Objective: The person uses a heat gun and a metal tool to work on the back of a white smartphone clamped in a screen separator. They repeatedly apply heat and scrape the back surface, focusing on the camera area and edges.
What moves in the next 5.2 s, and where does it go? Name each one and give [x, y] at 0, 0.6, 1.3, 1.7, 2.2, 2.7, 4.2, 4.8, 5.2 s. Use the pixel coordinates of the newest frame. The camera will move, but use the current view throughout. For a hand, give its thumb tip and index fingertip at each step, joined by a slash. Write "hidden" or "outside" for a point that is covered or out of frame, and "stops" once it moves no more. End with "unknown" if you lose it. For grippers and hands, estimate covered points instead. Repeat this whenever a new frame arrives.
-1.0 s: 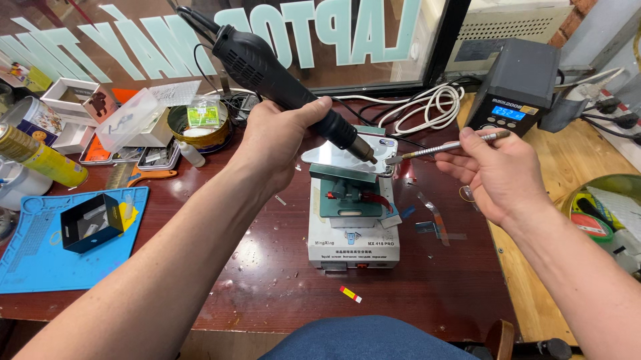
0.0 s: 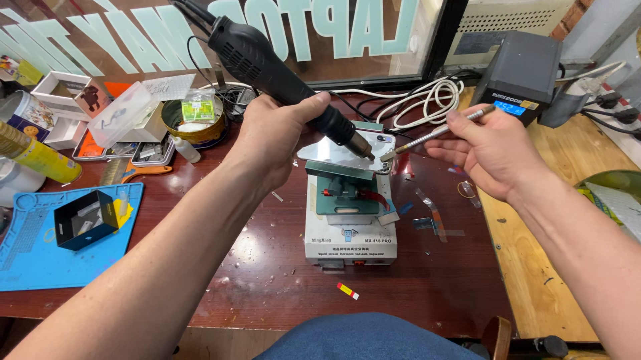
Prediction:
black heat gun: [277, 81] [277, 78] [280, 78] [276, 80] [262, 87] [270, 91] [273, 77] stops
metal scraper tool: [439, 132] [441, 136] [435, 132] [445, 140] [449, 145] [445, 153] stops
left hand: [323, 97]/[313, 100] [324, 92]/[312, 98] [326, 95]/[317, 100] [323, 96]/[313, 100] [309, 97]/[298, 102] [317, 103]/[311, 112] [319, 94]/[309, 99] [316, 99]/[308, 102] [320, 100]/[311, 102]
right hand: [452, 112]/[452, 117] [456, 116]/[454, 124] [449, 113]/[444, 120] [462, 126]/[462, 128] [469, 130]/[467, 133] [464, 139]/[463, 143] [457, 138]/[449, 145] stops

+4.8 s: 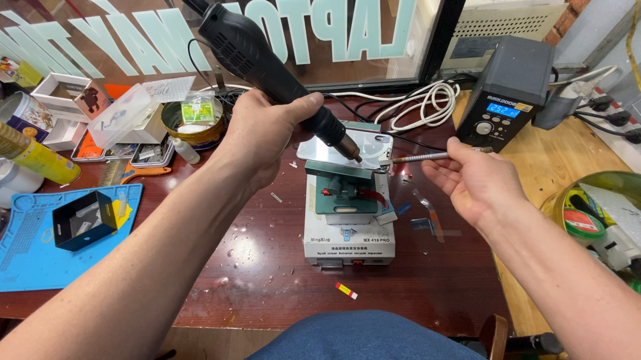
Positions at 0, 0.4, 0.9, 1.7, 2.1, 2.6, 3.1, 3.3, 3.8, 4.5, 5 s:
black heat gun: [268, 73] [272, 74] [293, 67] [275, 70] [224, 84] [157, 125] [184, 113] [200, 102] [224, 94] [235, 93] [244, 91]
metal scraper tool: [437, 156] [438, 157] [436, 160] [431, 155] [458, 116] [460, 111] [421, 135] [440, 124] [432, 156] [421, 173] [416, 181]
left hand: [315, 99]/[307, 103] [319, 101]/[309, 103] [341, 96]/[330, 95] [325, 101]/[312, 103] [275, 101]/[272, 107] [207, 140]/[204, 144] [233, 122]/[233, 130] [250, 108]/[249, 111] [273, 103]/[269, 101] [282, 103]/[275, 102] [290, 104]/[280, 106]
right hand: [452, 139]/[445, 146] [452, 141]/[445, 148] [452, 145]/[443, 150] [448, 140]/[441, 147] [480, 99]/[477, 108] [463, 99]/[467, 100] [426, 120]/[430, 121] [434, 110]/[439, 113] [436, 153]/[440, 150] [413, 172]/[404, 167] [408, 178]/[399, 173]

